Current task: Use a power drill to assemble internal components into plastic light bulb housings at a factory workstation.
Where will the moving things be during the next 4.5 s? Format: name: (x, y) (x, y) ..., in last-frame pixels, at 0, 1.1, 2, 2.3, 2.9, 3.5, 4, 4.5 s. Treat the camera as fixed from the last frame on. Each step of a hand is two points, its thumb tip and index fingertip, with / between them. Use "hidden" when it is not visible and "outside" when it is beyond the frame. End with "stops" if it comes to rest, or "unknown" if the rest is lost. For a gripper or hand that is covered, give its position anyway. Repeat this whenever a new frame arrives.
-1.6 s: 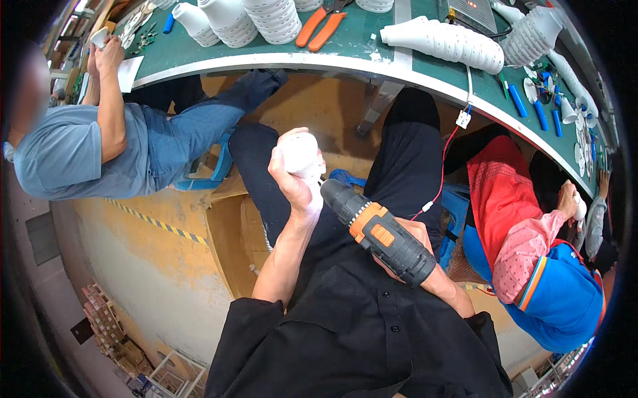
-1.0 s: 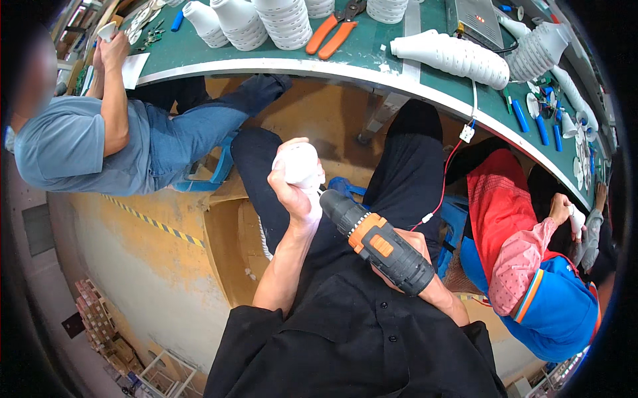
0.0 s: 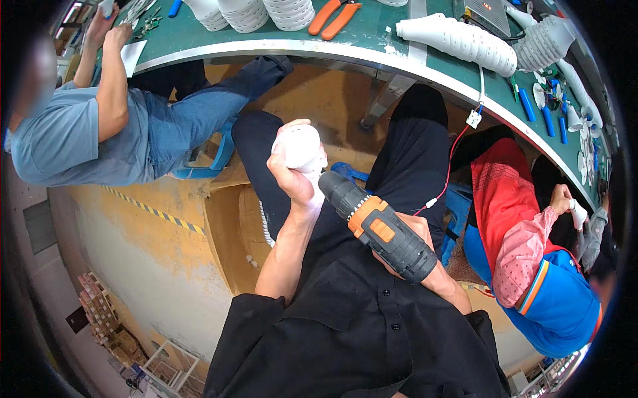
white plastic bulb housing: (301, 148) (303, 151) (299, 152) (297, 148) (297, 150) (276, 141) (226, 107) hidden
left hand: (278, 146)/(307, 121) (276, 147)/(306, 123) (272, 147)/(305, 123) (269, 144)/(302, 122) (273, 146)/(305, 124) (252, 135)/(284, 115) (179, 100)/(223, 79) outside

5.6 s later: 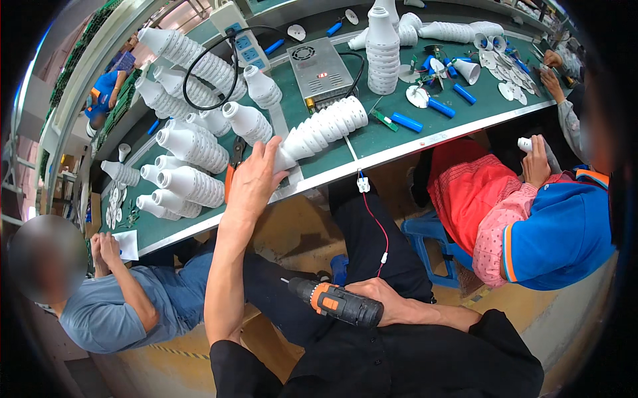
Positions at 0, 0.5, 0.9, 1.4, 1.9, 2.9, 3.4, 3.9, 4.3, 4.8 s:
grey and orange power drill: (333, 301) (345, 293) (351, 297) (349, 304) stops
white plastic bulb housing: (283, 159) (241, 243) (271, 280) (275, 277) (274, 275) (273, 276) (279, 277) (274, 276) stops
left hand: (284, 176)/(279, 141) (237, 241)/(237, 219) (251, 275)/(268, 258) (251, 270)/(273, 257) (246, 271)/(272, 257) (249, 271)/(271, 260) (254, 269)/(277, 259) (250, 269)/(273, 259) (249, 269)/(271, 259) unknown

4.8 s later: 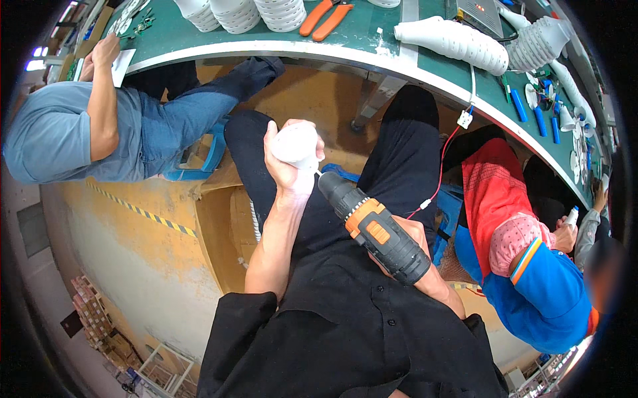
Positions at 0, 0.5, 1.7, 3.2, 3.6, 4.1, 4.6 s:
grey and orange power drill: (374, 227) (373, 227) (372, 223) (363, 224) (369, 216) (362, 215) (362, 212)
white plastic bulb housing: (298, 145) (295, 145) (303, 145) hidden hidden outside outside
white plastic bulb housing: (416, 32) (416, 32) (416, 32) (416, 32) (416, 32) (427, 37) (399, 37)

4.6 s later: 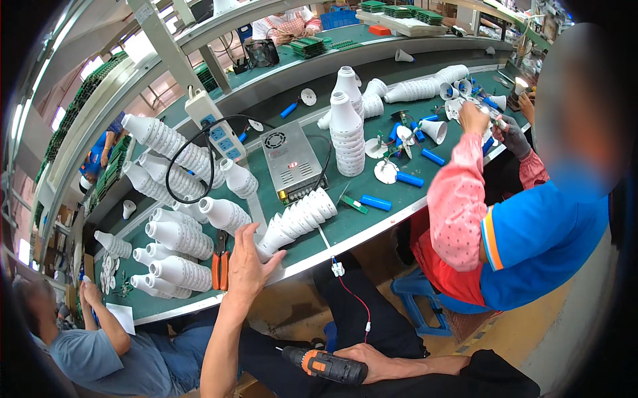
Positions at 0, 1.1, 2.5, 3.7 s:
grey and orange power drill: (323, 365) (345, 360) stops
white plastic bulb housing: (261, 255) (264, 345) stops
left hand: (280, 255)/(259, 226) (239, 340)/(260, 322) (248, 344)/(263, 326) (248, 344)/(262, 325)
right hand: (343, 377)/(333, 366) (353, 371)/(347, 366) stops

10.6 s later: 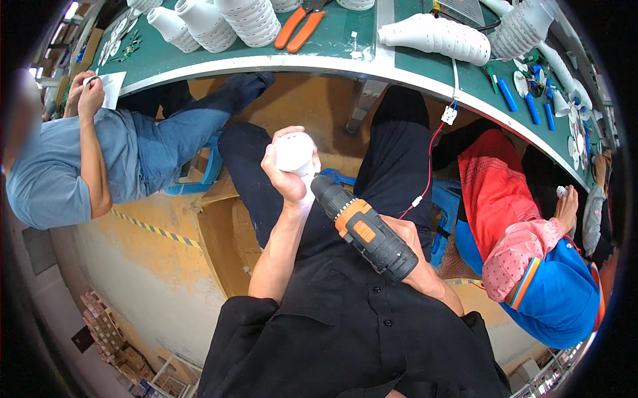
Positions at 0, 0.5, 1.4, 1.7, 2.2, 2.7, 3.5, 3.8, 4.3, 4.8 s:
grey and orange power drill: (363, 226) (361, 226) (346, 208) (365, 206) (359, 202) (354, 193) (349, 192) (344, 195) (383, 213) (379, 227)
white plastic bulb housing: (296, 154) (257, 128) outside outside outside outside outside outside hidden hidden
white plastic bulb housing: (400, 33) (400, 33) (400, 33) (397, 30) (399, 33) (364, 25) (326, 15) (252, 85) (278, 146) (285, 152)
left hand: (265, 146)/(301, 129) (219, 122)/(259, 95) outside (391, 57)/(400, 9) (388, 48)/(409, 6) (368, 47)/outside (336, 39)/outside (275, 113)/(268, 83) (264, 135)/(288, 119) (263, 142)/(291, 120)
right hand: (367, 250)/(368, 231) (368, 244)/(373, 235) (354, 240)/(360, 220) (367, 234)/(373, 215) (359, 229)/(363, 202) (359, 227)/(364, 208) (354, 221)/(362, 204) (355, 229)/(360, 207) (384, 231)/(388, 218) (380, 241)/(385, 227)

